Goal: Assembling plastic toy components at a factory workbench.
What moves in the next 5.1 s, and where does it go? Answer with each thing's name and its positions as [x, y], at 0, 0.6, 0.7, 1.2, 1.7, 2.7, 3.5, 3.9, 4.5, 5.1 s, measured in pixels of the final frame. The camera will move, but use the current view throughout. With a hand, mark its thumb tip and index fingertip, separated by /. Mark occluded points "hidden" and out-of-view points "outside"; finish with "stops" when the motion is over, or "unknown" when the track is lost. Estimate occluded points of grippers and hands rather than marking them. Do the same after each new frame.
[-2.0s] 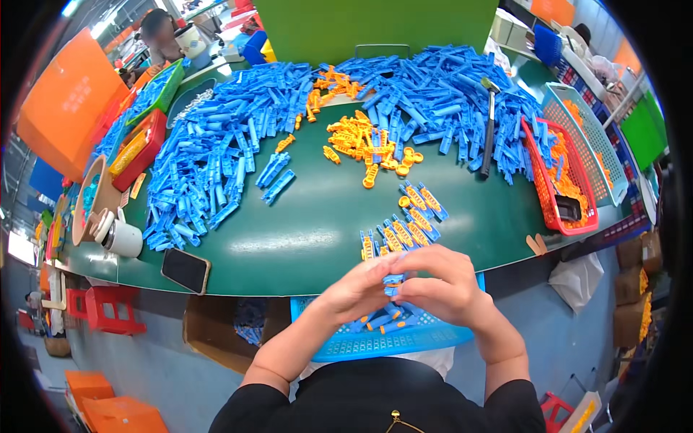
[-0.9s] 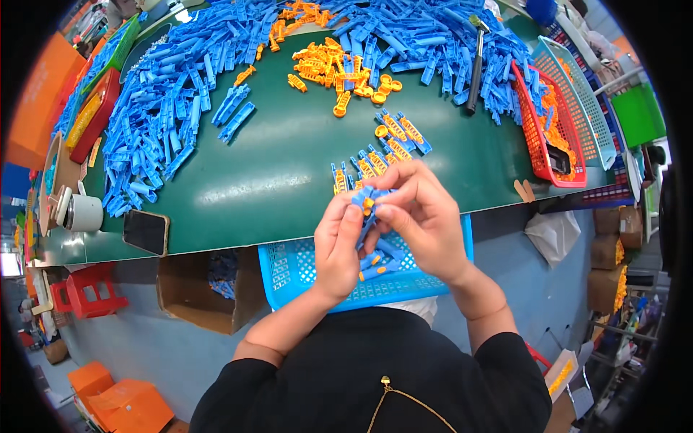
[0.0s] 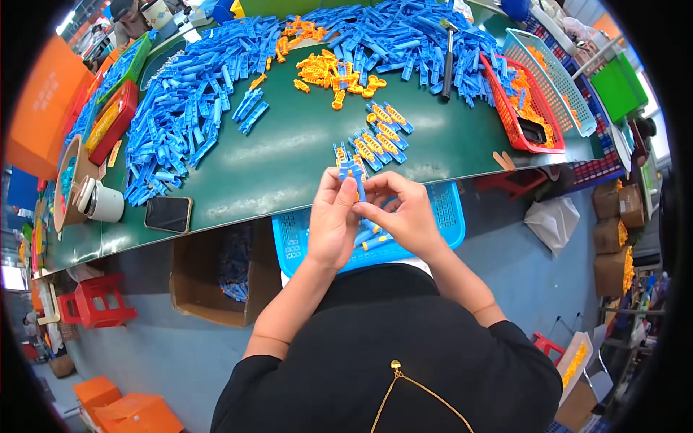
blue half shell with orange insert: [349, 180] [345, 206] [343, 206] [337, 216] [298, 227] [319, 157] [329, 160] [341, 164] stops
blue plastic half shell: [358, 184] [363, 203] [387, 194] [276, 188] hidden hidden hidden hidden hidden hidden
blue plastic half shell: hidden hidden hidden hidden hidden [398, 64] [440, 151] [369, 149] [344, 154] [341, 158]
left hand: [343, 175]/[351, 176] [335, 200]/[348, 196] [329, 199]/[348, 194] [344, 221]/[347, 205] [302, 220]/[306, 206] [306, 152]/[312, 137] [315, 149]/[321, 135] [333, 159]/[331, 141] [339, 159]/[333, 139] [333, 161]/[330, 144]
right hand: [358, 210]/[364, 189] [376, 210]/[370, 209] [387, 198]/[377, 204] [287, 177]/[285, 182] [312, 228]/[288, 211] [400, 61]/[388, 58] [449, 149]/[450, 130] [387, 164]/[382, 143] [357, 170]/[348, 151] [353, 170]/[347, 149]

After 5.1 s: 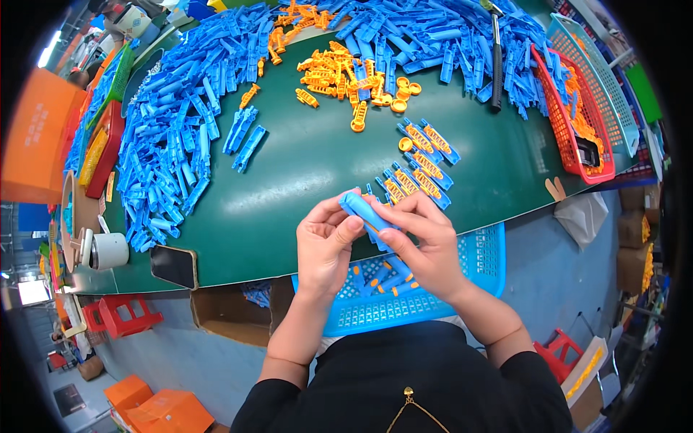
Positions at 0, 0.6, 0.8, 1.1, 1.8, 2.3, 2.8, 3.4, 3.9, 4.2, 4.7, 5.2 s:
blue half shell with orange insert: [365, 222] [372, 222] [372, 224] [377, 220] [370, 225] [378, 230] [389, 226] [391, 238] [397, 240] [400, 253] [413, 263] [417, 232]
blue plastic half shell: [368, 213] [374, 206] [376, 211] [379, 203] [369, 229] [381, 226] [394, 221] [394, 235] [406, 234] [408, 248] [418, 264] [421, 233]
left hand: [358, 220]/[352, 188] [367, 218]/[359, 193] [368, 220]/[360, 196] [369, 220]/[361, 194] [364, 233]/[351, 205] [383, 242]/[355, 222] [388, 236]/[373, 216] [399, 239]/[402, 236] [394, 230]/[413, 239] [392, 232]/[411, 246] [390, 274]/[388, 252] [376, 244]/[378, 211]
right hand: [384, 232]/[375, 202] [392, 225]/[378, 199] [394, 231]/[381, 203] [398, 225]/[386, 198] [382, 253]/[385, 223] [407, 235]/[407, 202] [414, 229]/[417, 197] [409, 241]/[417, 229] [409, 248]/[422, 229] [415, 257]/[417, 216] [432, 272]/[432, 251] [436, 245]/[432, 223]

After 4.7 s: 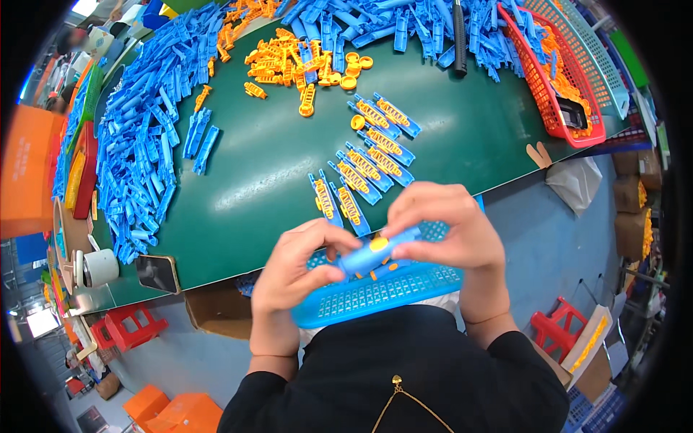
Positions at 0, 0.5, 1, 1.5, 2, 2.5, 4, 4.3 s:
blue half shell with orange insert: [377, 250] [377, 216] [266, 209] [278, 212] [270, 217] [279, 219] [330, 286] [330, 286]
blue plastic half shell: [377, 252] [377, 219] [265, 207] [279, 210] hidden hidden hidden hidden
round orange cap: hidden hidden [348, 84] [299, 207] [296, 205] [300, 208] [345, 286] [345, 286]
blue half shell with orange insert: [325, 199] [325, 199] [325, 199] hidden hidden hidden [286, 198] [298, 197]
blue plastic half shell: hidden hidden hidden hidden hidden hidden [363, 13] [443, 38]
blue plastic half shell: [401, 32] [401, 32] [401, 32] [401, 32] [401, 32] [401, 32] [405, 69] [406, 69]
blue plastic half shell: hidden hidden hidden hidden hidden hidden [380, 49] [466, 99]
left hand: [348, 265]/[345, 241] [335, 233]/[332, 198] [288, 208]/[276, 191] [293, 212]/[285, 198] [263, 228]/[288, 199] [267, 210]/[298, 208] [287, 182]/[304, 169] [272, 184]/[299, 163]
right hand: [394, 260]/[391, 237] [395, 230]/[389, 207] [349, 87]/[352, 75] [288, 228]/[268, 207] [282, 224]/[272, 202] [286, 227]/[279, 202] [369, 19]/[367, 16] [451, 36]/[437, 27]

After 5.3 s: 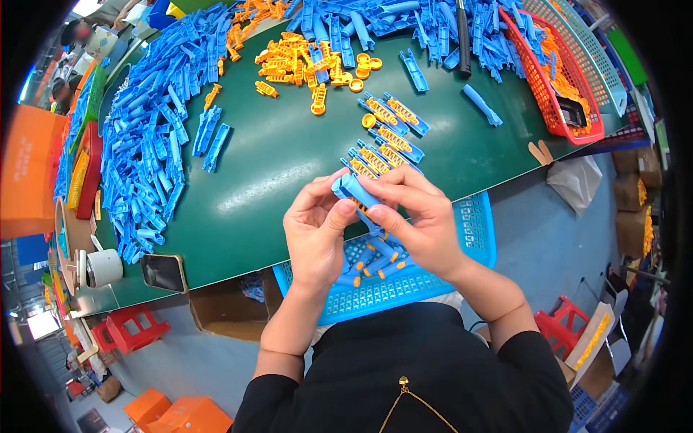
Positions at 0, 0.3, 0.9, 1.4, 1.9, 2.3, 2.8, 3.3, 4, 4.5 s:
blue half shell with orange insert: [355, 204] [354, 208] [353, 210] [346, 210] [351, 215] [345, 214] [362, 228] [330, 223] [308, 213] [384, 241]
blue plastic half shell: [360, 193] [355, 200] [353, 206] [346, 206] [351, 210] [341, 210] [364, 222] [330, 219] [306, 210] [381, 240]
round orange cap: [375, 63] [375, 63] [375, 63] [375, 63] [375, 63] [375, 63] [375, 63] [375, 63] [392, 78] [455, 142]
left hand: [350, 205]/[342, 173] [351, 210]/[343, 179] [339, 226]/[316, 199] [342, 219]/[313, 197] [350, 218]/[330, 194] [358, 219]/[328, 208] [362, 227]/[372, 221] [341, 236]/[327, 202] [322, 211]/[307, 189] [403, 243]/[402, 221]
right hand: [373, 215]/[362, 184] [366, 225]/[357, 192] [371, 224]/[378, 192] [379, 217]/[384, 190] [368, 230]/[373, 200] [382, 202]/[383, 186] [381, 238]/[387, 225] [378, 229]/[373, 207] [403, 86]/[405, 82] [458, 145]/[467, 137]

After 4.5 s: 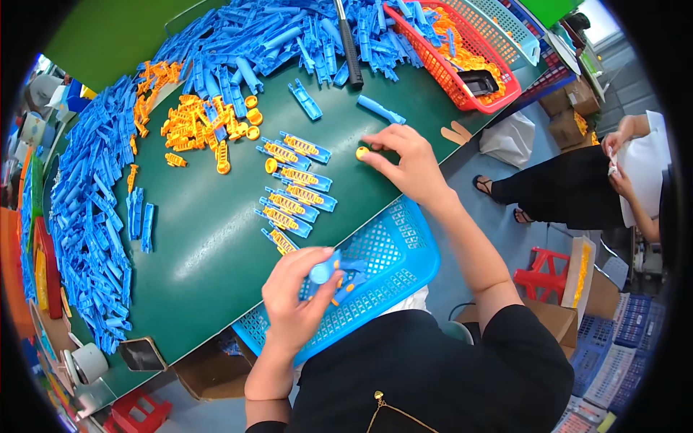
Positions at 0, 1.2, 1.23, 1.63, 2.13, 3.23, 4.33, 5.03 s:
blue half shell with orange insert: [324, 271] hidden hidden [344, 244] [376, 250] [376, 250] hidden hidden
blue plastic half shell: [321, 271] hidden hidden [341, 241] [375, 248] [375, 248] hidden hidden
round orange cap: [363, 154] [342, 255] [342, 252] [351, 244] [373, 270] [373, 270] hidden hidden
blue half shell with orange insert: [281, 242] [281, 242] [281, 242] [281, 242] [293, 268] [269, 244] [277, 252] [282, 256]
blue plastic half shell: [305, 100] [305, 100] [305, 100] [305, 100] [298, 94] [343, 137] [277, 245] [281, 252]
left hand: [334, 271]/[324, 253] [332, 247]/[347, 242] [332, 245]/[347, 242] [331, 252]/[336, 227] [282, 265]/[283, 260] [247, 242]/[253, 216] [283, 249]/[274, 227] [297, 263]/[263, 258]
right hand: [366, 156]/[372, 146] [348, 259]/[347, 240] [347, 260]/[347, 241] [359, 251]/[350, 228] [300, 120]/[293, 113] [360, 143]/[347, 117] [301, 262]/[287, 233] [309, 245]/[305, 224]

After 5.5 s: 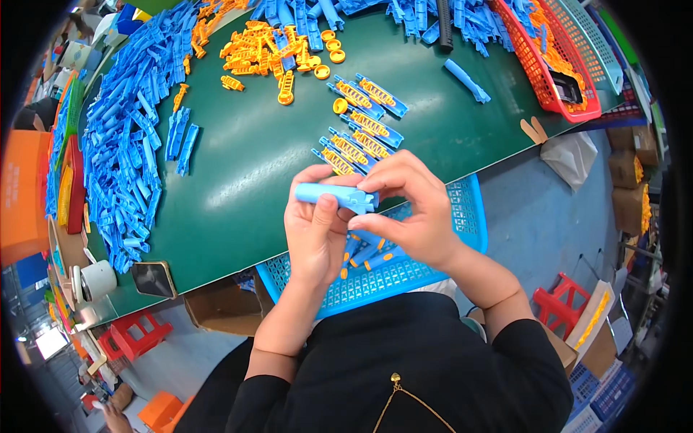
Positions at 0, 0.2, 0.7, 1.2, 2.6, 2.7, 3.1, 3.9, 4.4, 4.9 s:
blue half shell with orange insert: [336, 200] [334, 201] [354, 216] [339, 212] [346, 225] [344, 226] [348, 226] [340, 219] [310, 238] [307, 226]
blue plastic half shell: [336, 196] [330, 198] [348, 213] [318, 211] [336, 222] [334, 222] [337, 229] [322, 232] [319, 245] [165, 339]
left hand: [322, 197]/[315, 166] [311, 190]/[319, 161] [364, 229]/[360, 206] [332, 215]/[358, 207] [362, 231]/[346, 211] [360, 232]/[348, 214] [340, 222]/[356, 212] [333, 206]/[352, 197] [279, 219]/[309, 216] [288, 227]/[312, 220]
right hand: [359, 218]/[363, 186] [362, 232]/[347, 198] [362, 221]/[370, 193] [357, 222]/[365, 213] [363, 214]/[360, 209] [359, 214]/[361, 211] [364, 221]/[368, 217] [344, 232]/[343, 200] [370, 225]/[379, 210] [208, 339]/[153, 301]

